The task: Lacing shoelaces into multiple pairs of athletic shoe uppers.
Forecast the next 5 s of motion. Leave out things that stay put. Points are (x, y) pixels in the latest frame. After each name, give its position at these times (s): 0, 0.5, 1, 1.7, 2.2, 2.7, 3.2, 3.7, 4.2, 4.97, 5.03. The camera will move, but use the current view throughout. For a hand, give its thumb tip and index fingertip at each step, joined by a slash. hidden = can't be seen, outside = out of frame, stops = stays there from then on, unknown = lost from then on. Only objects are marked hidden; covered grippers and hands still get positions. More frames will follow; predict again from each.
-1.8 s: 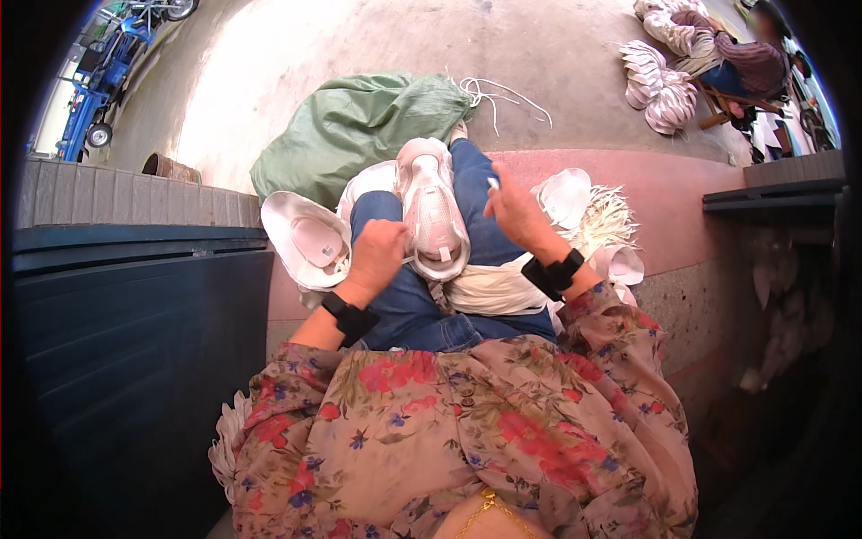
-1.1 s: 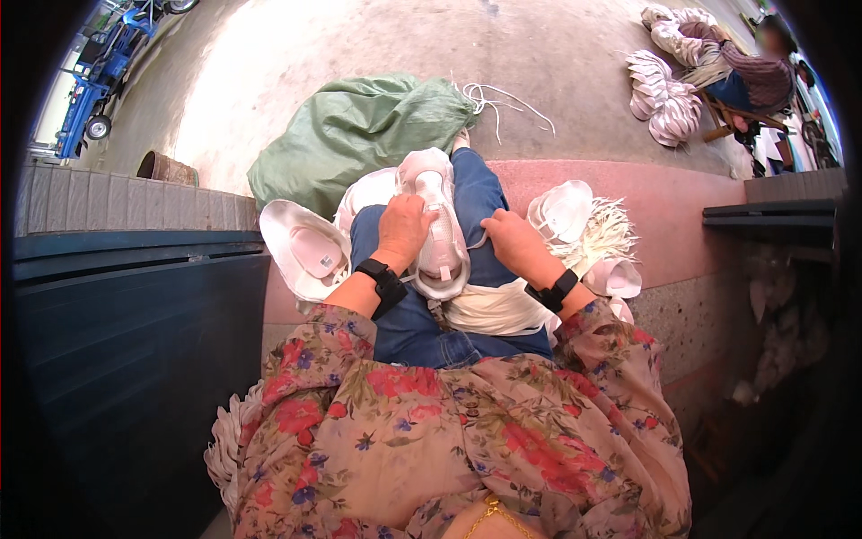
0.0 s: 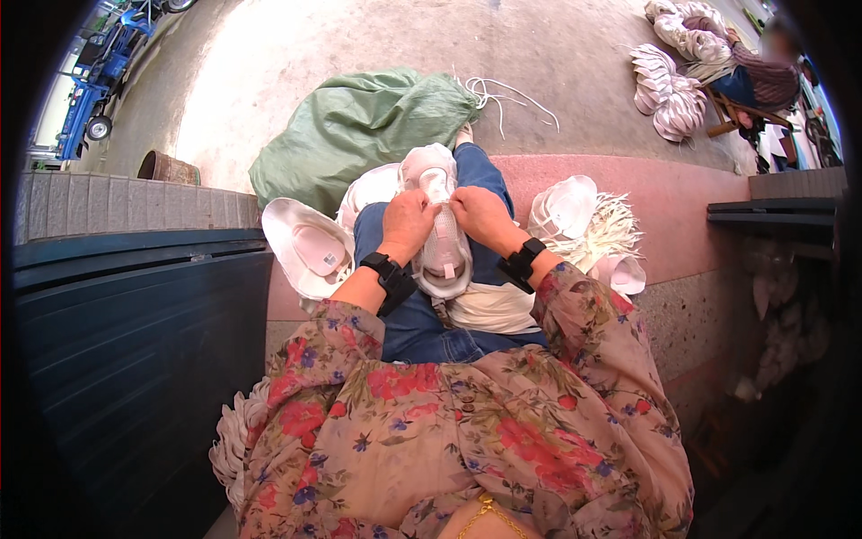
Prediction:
flat white shoelace: (443, 203) (435, 199) (422, 199) (426, 204) (437, 203) (445, 207) (433, 206) (451, 202) (450, 205) (438, 203) (438, 205)
left hand: (440, 207)/(425, 207) (437, 210)/(424, 209) (429, 210)/(423, 194) (424, 211)/(421, 201) (337, 182)/(339, 179) (85, 303)/(84, 301) (393, 220)/(394, 216) (447, 207)/(447, 207) (444, 205)/(445, 206) (420, 215)/(428, 202) (424, 216)/(432, 204)
right hand: (456, 204)/(456, 205) (447, 203)/(446, 203) (444, 214)/(427, 201) (441, 205)/(435, 197) (484, 214)/(489, 208) (755, 247)/(754, 239) (489, 220)/(483, 219) (470, 215)/(458, 215) (469, 211)/(468, 211) (455, 215)/(458, 208) (454, 216)/(457, 209)

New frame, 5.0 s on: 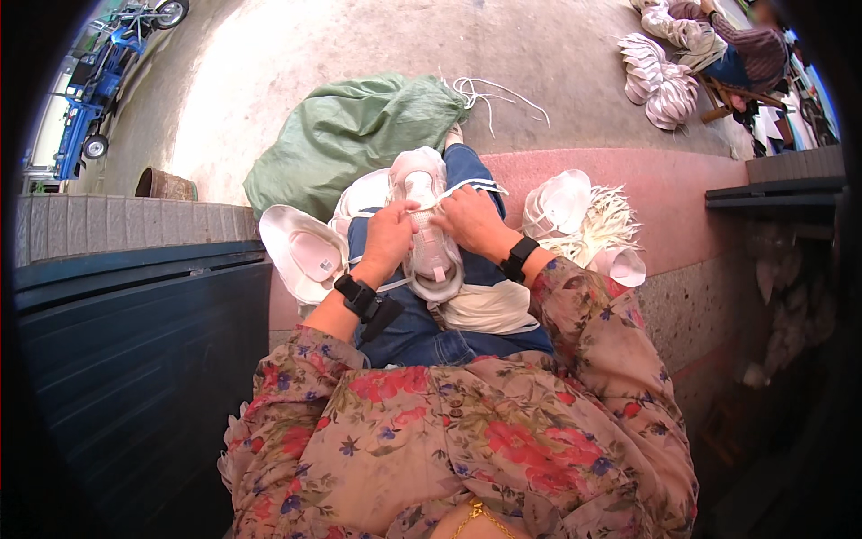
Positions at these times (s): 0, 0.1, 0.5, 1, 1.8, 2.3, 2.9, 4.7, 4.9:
pale pink athletic shoe upper: (427, 225) (425, 226) (425, 200) (423, 225) (425, 227) (417, 230) (418, 227) (395, 224) (395, 224)
left hand: (409, 219)/(417, 206) (413, 220)/(421, 207) (443, 218)/(431, 218) (368, 234)/(374, 223) (423, 195)/(421, 191) (401, 217)/(399, 220) (409, 211)/(409, 209) (501, 295)/(513, 289) (437, 220)/(437, 218)
right hand: (445, 217)/(448, 210) (444, 218)/(447, 211) (448, 217)/(445, 214) (718, 209)/(712, 205) (488, 309)/(502, 314) (423, 206)/(428, 199) (428, 185)/(434, 195) (499, 212)/(497, 220) (456, 210)/(444, 207)

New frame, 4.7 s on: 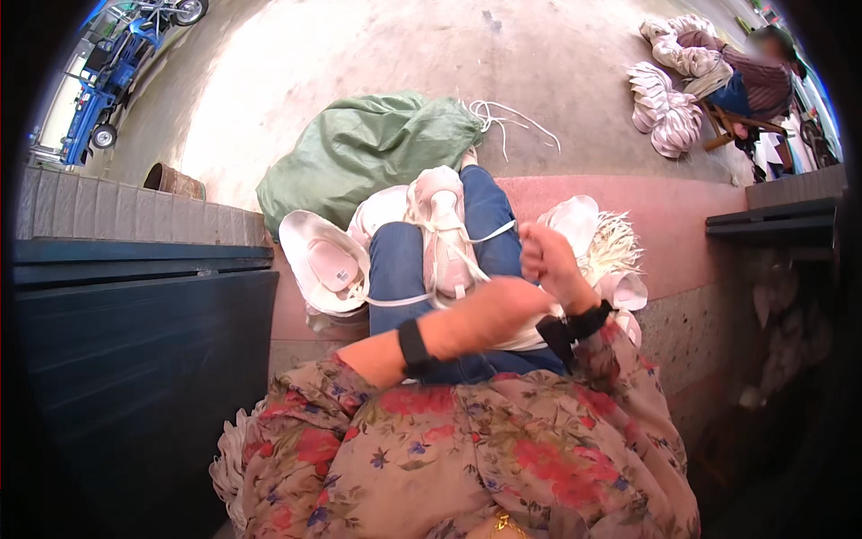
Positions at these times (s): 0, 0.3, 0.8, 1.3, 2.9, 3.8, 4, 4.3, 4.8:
left hand: (522, 311)/(534, 306) (465, 238)/(463, 236) (445, 241)/(448, 251) (435, 219)/(432, 211) (444, 216)/(436, 214) (478, 211)/(482, 208) (261, 134)/(262, 156) (161, 250)/(157, 263) (420, 242)/(418, 243)
right hand: (520, 233)/(518, 241) (481, 230)/(469, 226) (456, 236)/(444, 230) (480, 212)/(467, 215) unknown

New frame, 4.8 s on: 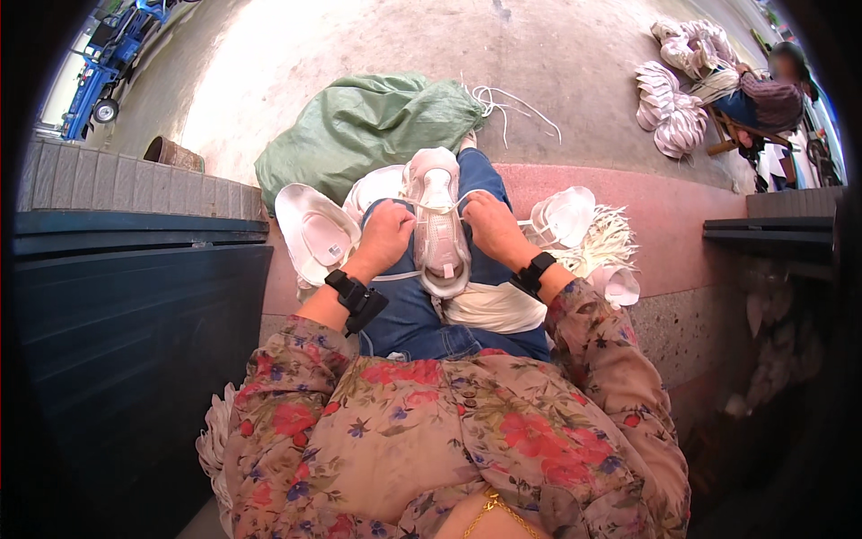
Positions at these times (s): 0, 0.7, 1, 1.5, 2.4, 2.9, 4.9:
flat white shoelace: (438, 208) (436, 209) (436, 207) (438, 210) (454, 192) (466, 208) hidden
left hand: (414, 219)/(412, 220) (415, 215)/(413, 215) (423, 216)/(416, 217) (421, 229)/(419, 221) (461, 175)/(455, 171) (434, 181)/(434, 176) (432, 181)/(431, 184)
right hand: (468, 217)/(468, 215) (460, 215)/(459, 211) (462, 218)/(465, 218) (466, 222)/(466, 218) (463, 216)/(461, 211) (810, 153)/(806, 143) unknown

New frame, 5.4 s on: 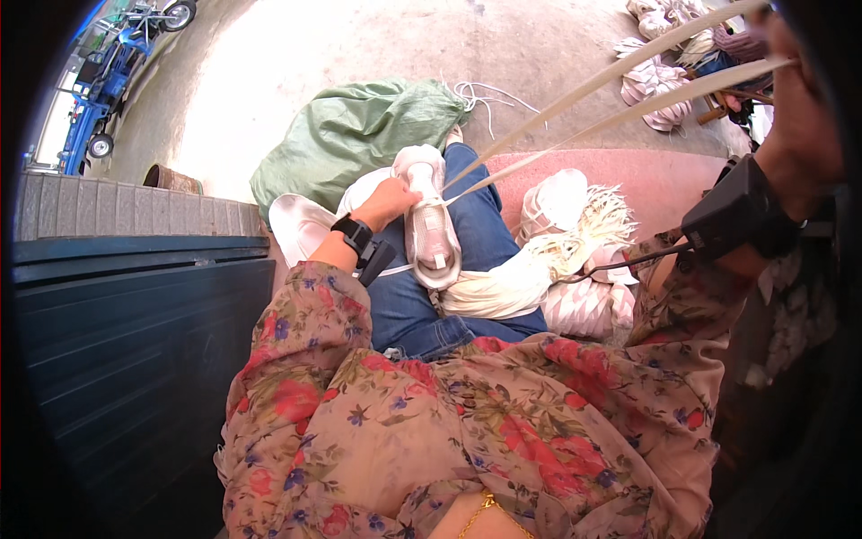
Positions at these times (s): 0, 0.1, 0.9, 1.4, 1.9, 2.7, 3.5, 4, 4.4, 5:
flat white shoelace: (436, 201) (435, 200) (427, 210) (429, 211) (429, 207) (433, 210) (425, 193) (431, 207) (420, 210) (415, 211)
left hand: (421, 199)/(412, 204) (427, 193)/(419, 184) (249, 191)/(253, 198) (401, 226)/(404, 227) (413, 225)/(410, 225) (412, 222)/(409, 211) (443, 162)/(439, 156) (403, 188)/(403, 187) (400, 209)/(394, 219) (394, 209)/(401, 202)

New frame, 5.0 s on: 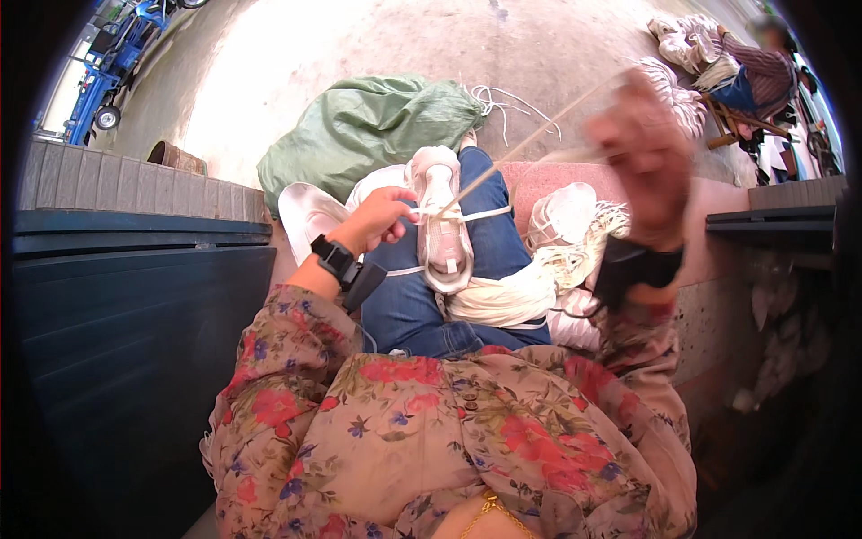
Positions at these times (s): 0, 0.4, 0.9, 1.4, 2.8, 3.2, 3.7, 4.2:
flat white shoelace: (438, 214) (462, 214) (443, 216) (442, 215) (443, 215) (442, 218) (444, 216) (448, 214)
left hand: (409, 209)/(416, 202) (450, 215)/(448, 225) (179, 125)/(181, 140) (437, 225)/(433, 228) (439, 225)/(446, 229) (442, 226)/(438, 225) (430, 220)/(431, 225) (441, 228)/(441, 232)
right hand: (658, 97)/(621, 72) (742, 87)/(727, 56) (496, 211)/(490, 213) (460, 236)/(461, 236) (462, 216)/(460, 206) (451, 229)/(449, 220) (471, 195)/(470, 205) (460, 205)/(460, 212)

